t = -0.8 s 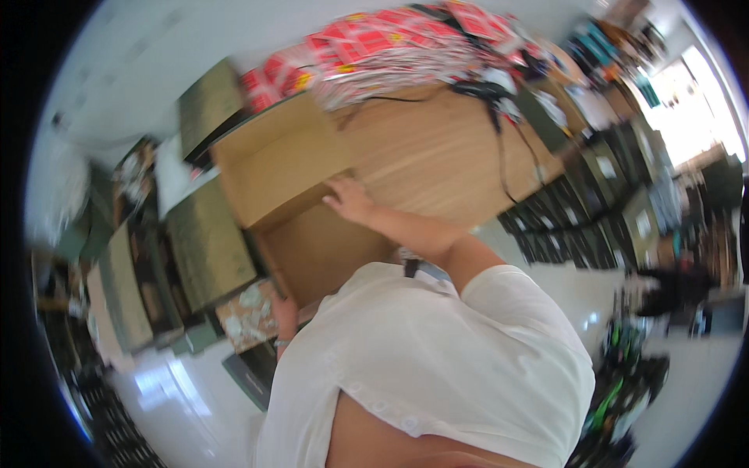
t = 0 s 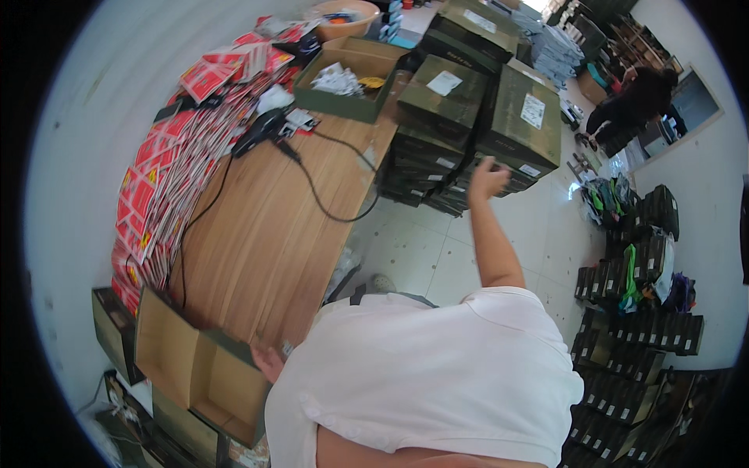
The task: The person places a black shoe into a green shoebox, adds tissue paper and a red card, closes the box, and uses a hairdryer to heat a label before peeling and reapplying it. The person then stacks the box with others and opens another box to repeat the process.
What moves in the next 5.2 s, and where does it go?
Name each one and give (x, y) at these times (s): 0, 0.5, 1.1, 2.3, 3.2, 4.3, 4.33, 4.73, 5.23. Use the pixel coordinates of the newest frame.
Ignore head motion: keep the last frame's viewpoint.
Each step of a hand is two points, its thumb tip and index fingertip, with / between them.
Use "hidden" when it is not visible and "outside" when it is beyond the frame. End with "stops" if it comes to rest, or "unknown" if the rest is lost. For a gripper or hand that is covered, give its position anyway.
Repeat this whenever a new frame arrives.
green shoebox with white label: (522, 117) (514, 129) (510, 131) (255, 260) (271, 237) (240, 222) stops
left hand: (267, 351)/(249, 345) (298, 277)/(293, 269) (309, 265)/(305, 259) (228, 292)/(208, 291) (239, 297)/(254, 287) (271, 296)/(264, 290) (272, 296)/(265, 290) (278, 300)/(272, 298) (279, 300)/(278, 302)
right hand: (487, 158)/(500, 168) (530, 171)/(531, 187) (528, 171)/(518, 169) (300, 259)/(318, 237) (306, 187)/(310, 205) (285, 236)/(262, 214) (282, 237)/(257, 215) (297, 256)/(277, 244) (297, 255)/(275, 246)

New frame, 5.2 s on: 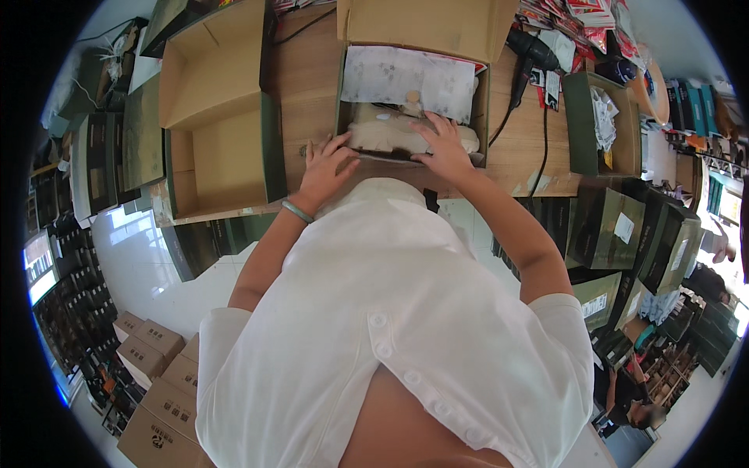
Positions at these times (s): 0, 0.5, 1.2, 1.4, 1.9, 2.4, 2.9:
patterned white tissue paper: (408, 82) (408, 82) (394, 137) (396, 142) stops
left hand: (356, 163)/(352, 160) (357, 159)/(353, 158) (343, 127)/(341, 128) (345, 125)/(339, 124) (339, 127)/(335, 118) (337, 131)/(331, 118) (355, 113)/(336, 86)
right hand: (416, 156)/(414, 128) (416, 166)/(421, 164) (415, 139)/(421, 138) (427, 112)/(427, 109) (413, 102)/(415, 98) (581, 124)/(585, 125) (447, 133)/(452, 105)

